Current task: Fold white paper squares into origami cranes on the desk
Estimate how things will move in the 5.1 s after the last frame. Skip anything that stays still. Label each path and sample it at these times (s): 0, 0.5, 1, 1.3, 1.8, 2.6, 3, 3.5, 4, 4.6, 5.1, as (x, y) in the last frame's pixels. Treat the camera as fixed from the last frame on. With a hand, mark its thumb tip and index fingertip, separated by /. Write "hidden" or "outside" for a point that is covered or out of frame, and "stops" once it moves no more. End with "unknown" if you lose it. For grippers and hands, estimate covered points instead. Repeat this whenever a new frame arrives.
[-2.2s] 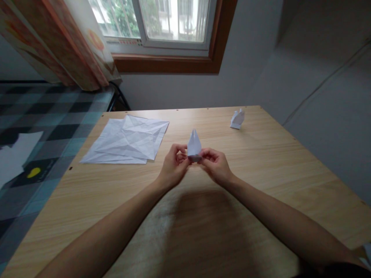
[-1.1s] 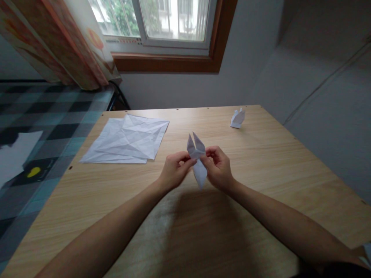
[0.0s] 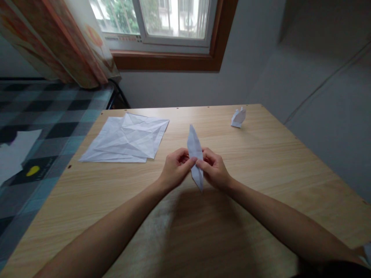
white origami paper crane: (196, 157) (194, 156) (196, 157) (192, 158) (194, 155) (194, 160) (195, 163) (198, 165) (195, 154) (195, 151) (196, 155)
left hand: (196, 160)/(194, 159) (194, 156)/(181, 154) (192, 154)/(190, 155) (196, 159)/(184, 158) (193, 157)/(182, 140) (193, 161)/(190, 150) (196, 167)/(196, 158) (198, 159)/(189, 158) (189, 151)/(180, 147) (187, 155)/(183, 144) (184, 154)/(185, 153)
right hand: (196, 162)/(203, 168) (197, 159)/(204, 154) (197, 163)/(198, 153) (195, 165)/(193, 155) (197, 158)/(198, 151) (203, 162)/(200, 149) (199, 161)/(203, 160) (201, 166)/(198, 155) (203, 150)/(207, 146) (204, 151)/(207, 148) (207, 154)/(203, 156)

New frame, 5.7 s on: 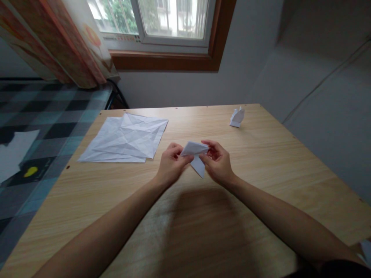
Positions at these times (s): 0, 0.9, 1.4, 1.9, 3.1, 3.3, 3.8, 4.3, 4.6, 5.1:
white origami paper crane: (196, 153) (186, 143) (198, 153) (198, 158) (192, 154) (197, 158) (204, 157) (202, 153) (205, 155) (202, 156)
left hand: (194, 157)/(189, 154) (177, 152)/(174, 135) (193, 162)/(196, 151) (197, 165)/(199, 154) (177, 144)/(172, 141) (177, 149)/(163, 128) (203, 176)/(207, 158) (203, 180)/(195, 170) (193, 169)/(193, 173) (197, 185)/(205, 166)
right hand: (200, 155)/(202, 143) (198, 155)/(201, 159) (200, 168)/(205, 166) (199, 171)/(204, 169) (207, 148)/(206, 152) (209, 146)/(209, 151) (212, 145)/(212, 147) (217, 141)/(219, 143) (222, 138)/(224, 140) (210, 151)/(206, 142)

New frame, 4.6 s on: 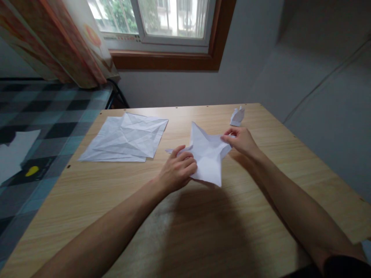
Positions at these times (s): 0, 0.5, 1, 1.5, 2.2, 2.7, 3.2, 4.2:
white origami paper crane: (205, 154) (202, 156) (204, 160) (204, 156) (137, 143) (135, 142) (133, 140) (133, 137)
white origami paper crane: (237, 117) (237, 117) (237, 117) (237, 117) (237, 117) (234, 116) (228, 122) (200, 146)
left hand: (194, 168)/(193, 172) (197, 184)/(205, 165) (198, 186)/(206, 164) (182, 158)/(192, 151) (117, 129)/(102, 120) (153, 146)/(150, 134) (151, 144)/(146, 132) (195, 155)/(187, 148)
right hand: (222, 138)/(224, 139) (210, 151)/(206, 141) (202, 158)/(198, 144) (221, 141)/(219, 133) (233, 131)/(239, 122) (225, 126)/(239, 109) unknown

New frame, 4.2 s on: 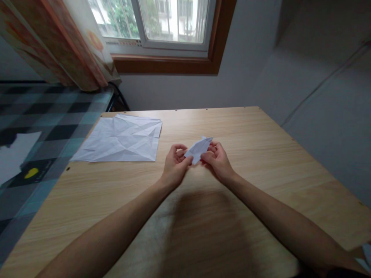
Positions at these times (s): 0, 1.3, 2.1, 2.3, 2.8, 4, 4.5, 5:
white origami paper crane: (198, 150) (197, 145) (198, 157) (197, 157) (202, 159) (201, 160) (197, 162) (197, 165)
left hand: (194, 157)/(186, 150) (193, 159)/(187, 150) (196, 162)/(189, 154) (195, 162)/(193, 157) (197, 161)/(196, 164) (199, 163)/(196, 159) (198, 162)/(190, 161) (198, 166)/(186, 154)
right hand: (200, 155)/(206, 148) (201, 155)/(207, 149) (199, 159)/(206, 152) (200, 158)/(203, 155) (203, 158)/(205, 156) (198, 163)/(205, 165) (198, 160)/(205, 152) (198, 161)/(204, 157)

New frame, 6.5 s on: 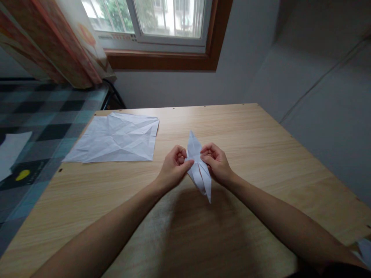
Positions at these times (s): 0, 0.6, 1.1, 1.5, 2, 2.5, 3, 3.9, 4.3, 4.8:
white origami paper crane: (197, 164) (195, 165) (195, 166) (199, 165) (199, 168) (201, 167) (199, 164) (208, 142) (210, 143) (199, 152)
left hand: (196, 160)/(185, 158) (192, 159)/(194, 150) (194, 157)/(187, 161) (198, 165)/(186, 157) (198, 166)/(186, 159) (199, 166)/(186, 160) (197, 163)/(184, 158) (200, 166)/(190, 156) (198, 166)/(190, 165) (195, 160)/(186, 142)
right hand: (199, 158)/(202, 153) (198, 163)/(207, 163) (197, 168)/(201, 157) (200, 164)/(205, 151) (201, 172)/(196, 160) (201, 167)/(196, 160) (202, 163)/(195, 157) (211, 143)/(217, 146) (213, 141)/(220, 145) (202, 149)/(208, 145)

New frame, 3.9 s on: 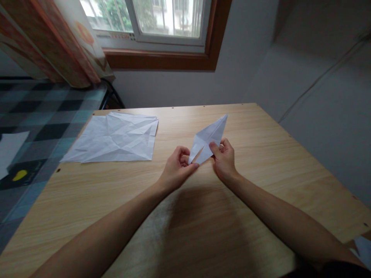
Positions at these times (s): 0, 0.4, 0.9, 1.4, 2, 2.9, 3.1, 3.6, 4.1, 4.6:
white origami paper crane: (207, 141) (209, 142) (198, 152) (196, 153) (196, 157) (196, 149) (194, 158) (188, 146) (201, 152) (202, 152)
left hand: (200, 165)/(189, 156) (197, 166)/(189, 165) (195, 160)/(185, 141) (187, 157)/(187, 153) (195, 161)/(193, 157) (188, 162)/(187, 145) (187, 153)/(186, 148) (172, 142)/(171, 147) (181, 147)/(179, 154) (176, 148)/(171, 142)
right hand: (211, 143)/(216, 146) (213, 141)/(219, 145) (202, 149)/(207, 145) (205, 155)/(203, 155) (203, 157)/(200, 144) (199, 156)/(206, 161) (197, 163)/(207, 165) (205, 151)/(214, 156) (205, 147)/(208, 149) (216, 138)/(218, 135)

